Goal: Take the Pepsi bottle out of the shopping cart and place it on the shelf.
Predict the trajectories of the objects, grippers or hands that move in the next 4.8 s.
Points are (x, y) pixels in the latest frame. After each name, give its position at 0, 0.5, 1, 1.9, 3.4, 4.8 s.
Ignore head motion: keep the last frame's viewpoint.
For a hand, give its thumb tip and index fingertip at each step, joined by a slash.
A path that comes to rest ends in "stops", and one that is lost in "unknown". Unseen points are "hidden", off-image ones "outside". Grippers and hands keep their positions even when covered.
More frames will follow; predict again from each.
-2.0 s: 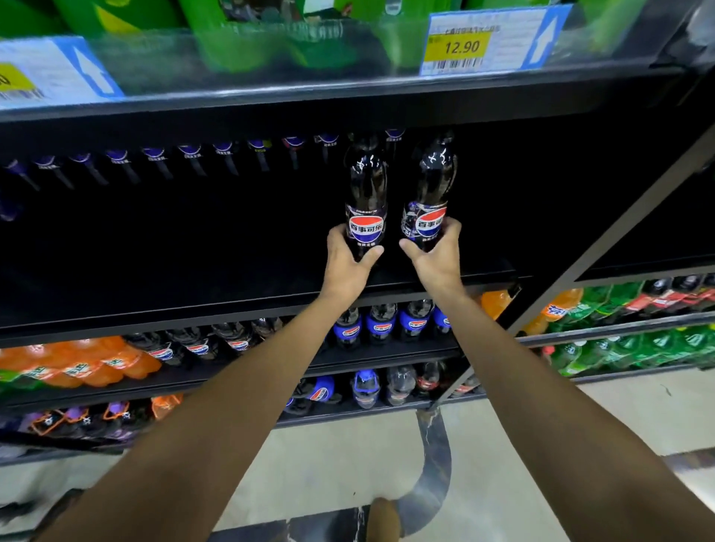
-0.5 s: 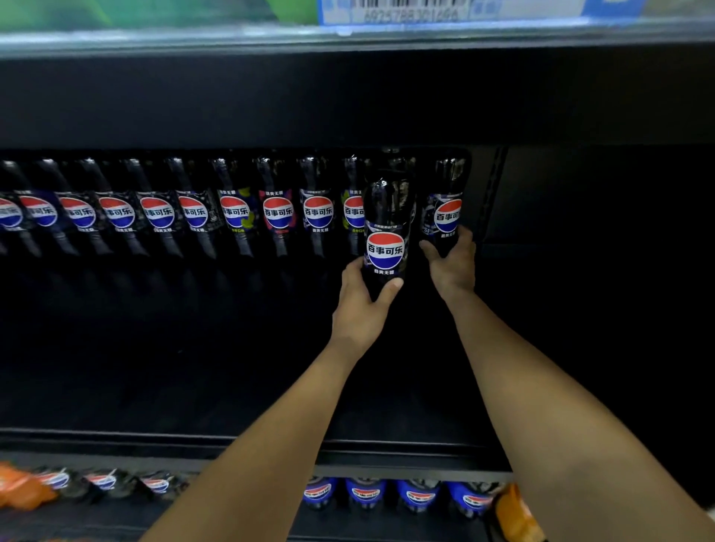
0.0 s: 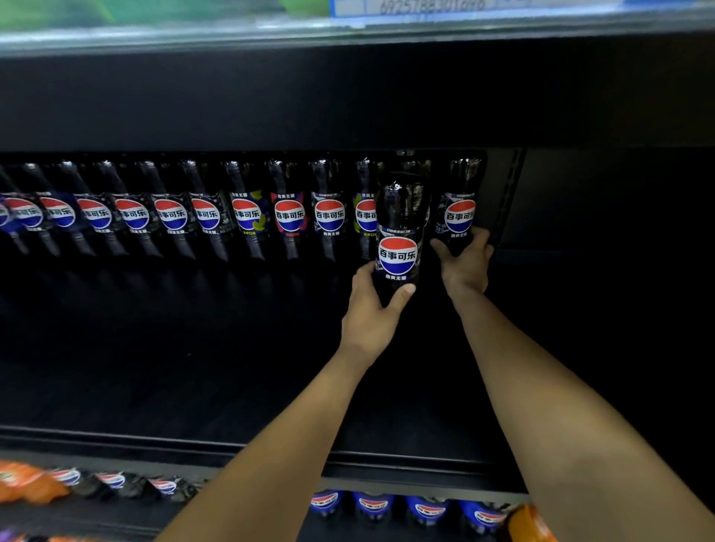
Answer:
black-label Pepsi bottle: (399, 238) (399, 237) (266, 238) outside outside hidden
black-label Pepsi bottle: (459, 204) (460, 206) (422, 213) hidden hidden hidden
left hand: (410, 282)/(377, 258) (409, 282)/(376, 258) (270, 284)/(252, 257) (7, 269)/(2, 245) outside unknown
right hand: (435, 239)/(469, 231) (432, 242)/(472, 236) (281, 267)/(267, 256) outside outside/(20, 258) unknown

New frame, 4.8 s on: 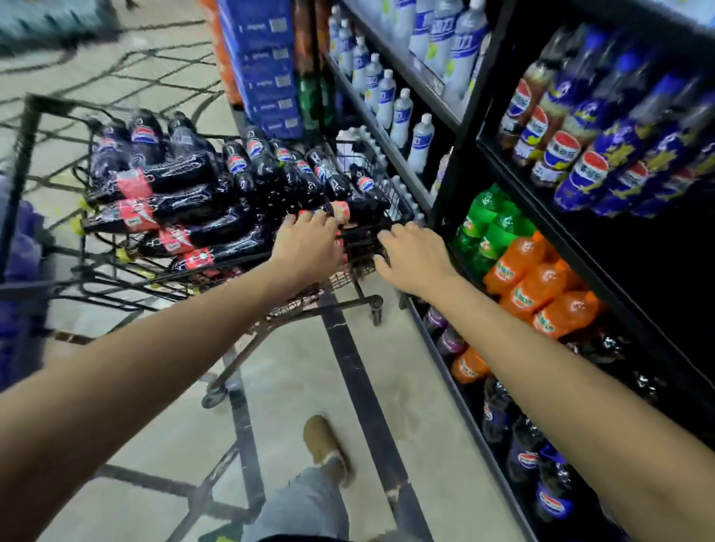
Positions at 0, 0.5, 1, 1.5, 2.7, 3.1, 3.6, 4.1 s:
blue-label Pepsi bottle: (145, 139) (145, 139) (145, 139) (145, 139) (153, 139) (151, 129) (147, 114) (192, 83)
black-label Pepsi bottle: (185, 139) (185, 139) (185, 139) (185, 139) (188, 135) (183, 123) (185, 112) (220, 73)
left hand: (340, 243)/(328, 223) (246, 185)/(233, 174) (194, 137)/(177, 135) (147, 143)/(122, 137) (164, 142)/(135, 141) (162, 132)/(141, 136) (159, 116)/(152, 123) (198, 81)/(185, 83)
right hand: (374, 252)/(384, 239) (281, 176)/(290, 168) (226, 135)/(232, 133) (176, 140)/(193, 138) (180, 144)/(186, 143) (178, 131)/(181, 123) (179, 119)/(183, 117) (206, 79)/(215, 75)

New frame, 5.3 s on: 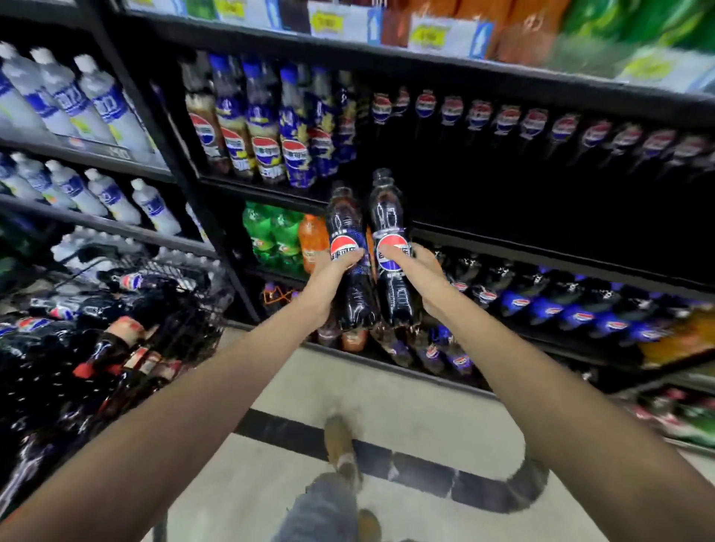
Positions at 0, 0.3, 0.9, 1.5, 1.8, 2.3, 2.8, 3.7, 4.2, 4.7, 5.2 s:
blue-label Pepsi bottle: (350, 253) (403, 202) (406, 156) (407, 156) (407, 160) (408, 139) (405, 113) (408, 109) stops
black-label Pepsi bottle: (392, 248) (442, 205) (441, 155) (445, 153) (444, 158) (440, 139) (431, 116) stops
left hand: (364, 256)/(361, 251) (415, 206)/(393, 196) (415, 171)/(395, 148) (413, 180)/(401, 158) (410, 206)/(384, 177) (410, 175)/(389, 159) (406, 148)/(384, 133) (406, 144)/(391, 131) (407, 143)/(392, 133) (392, 166)/(386, 154) (331, 237)/(320, 227)
right hand: (374, 243)/(385, 247) (424, 205)/(438, 207) (426, 172)/(440, 158) (429, 175)/(442, 158) (422, 192)/(455, 177) (423, 169)/(446, 154) (418, 142)/(441, 129) (425, 141)/(446, 135) (425, 139)/(447, 135) (415, 160)/(422, 160) (364, 224)/(372, 220)

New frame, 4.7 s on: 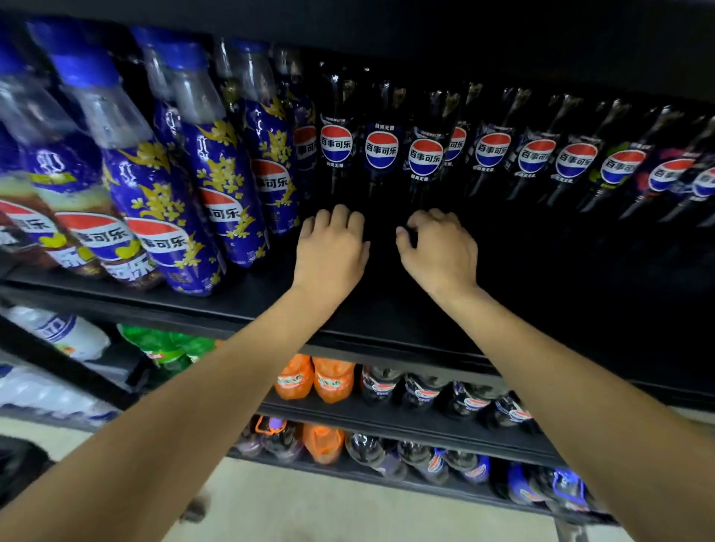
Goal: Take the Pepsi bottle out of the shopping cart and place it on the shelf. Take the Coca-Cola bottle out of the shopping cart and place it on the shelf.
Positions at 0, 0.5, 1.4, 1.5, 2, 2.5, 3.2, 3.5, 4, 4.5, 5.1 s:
yellow-capped Coca-Cola bottle: hidden hidden hidden hidden hidden hidden hidden hidden hidden outside (316, 481)
left hand: (363, 237)/(351, 216) (239, 430)/(219, 396) unknown
right hand: (400, 225)/(411, 222) (313, 403)/(332, 373) unknown

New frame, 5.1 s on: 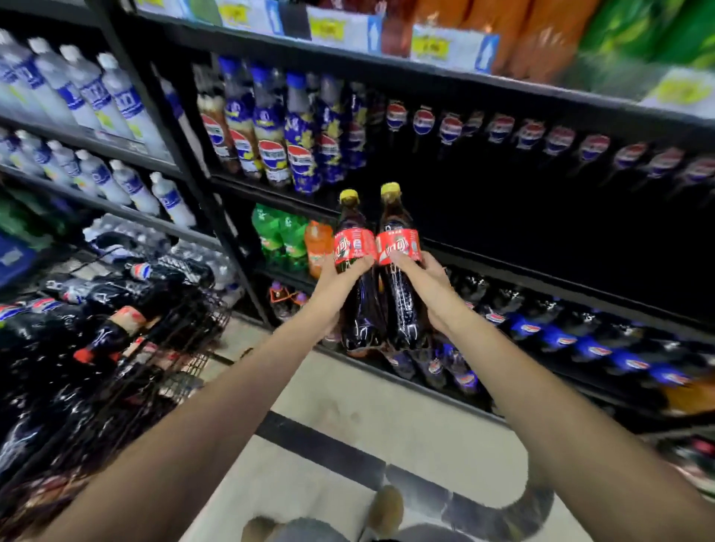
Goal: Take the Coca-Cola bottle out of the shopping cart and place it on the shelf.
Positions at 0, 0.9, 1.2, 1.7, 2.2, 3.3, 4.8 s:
yellow-capped Coca-Cola bottle: (357, 268) (492, 214) (550, 236) outside outside outside outside
yellow-capped Coca-Cola bottle: (402, 265) (540, 218) (605, 248) outside outside outside outside
left hand: (372, 259)/(360, 252) (516, 207)/(488, 187) (574, 234)/(545, 211) outside outside outside outside
right hand: (388, 250)/(397, 252) (528, 205)/(537, 208) (590, 235)/(598, 236) outside outside outside outside

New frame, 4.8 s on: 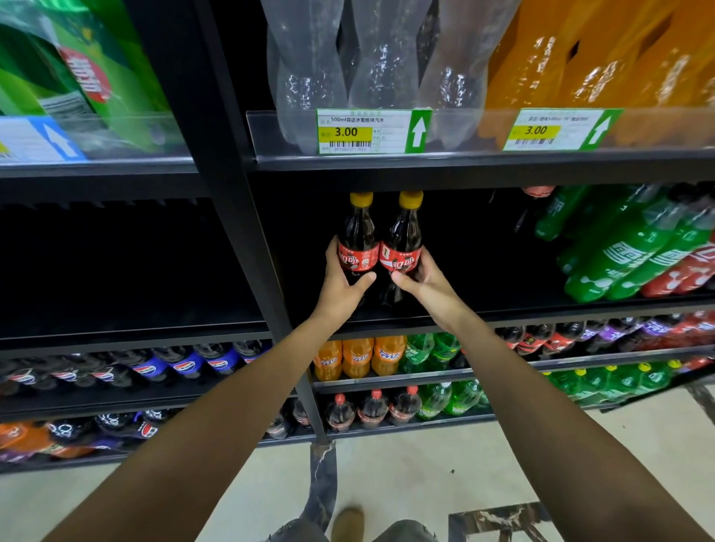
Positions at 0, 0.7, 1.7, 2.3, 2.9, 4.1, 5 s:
yellow-capped Coca-Cola bottle: (359, 255) (343, 222) (311, 177) (310, 175) (307, 179) (307, 179) hidden
yellow-capped Coca-Cola bottle: (400, 253) (380, 224) (341, 183) (340, 181) (337, 185) (337, 185) hidden
left hand: (374, 277)/(339, 237) (354, 260)/(326, 246) (321, 210)/(292, 202) (322, 211)/(297, 209) (321, 211)/(293, 209) (270, 490)/(245, 473) outside
right hand: (387, 276)/(402, 241) (364, 257)/(382, 243) (333, 209)/(348, 198) (336, 211)/(350, 194) (336, 209)/(353, 197) (321, 462)/(332, 444) outside

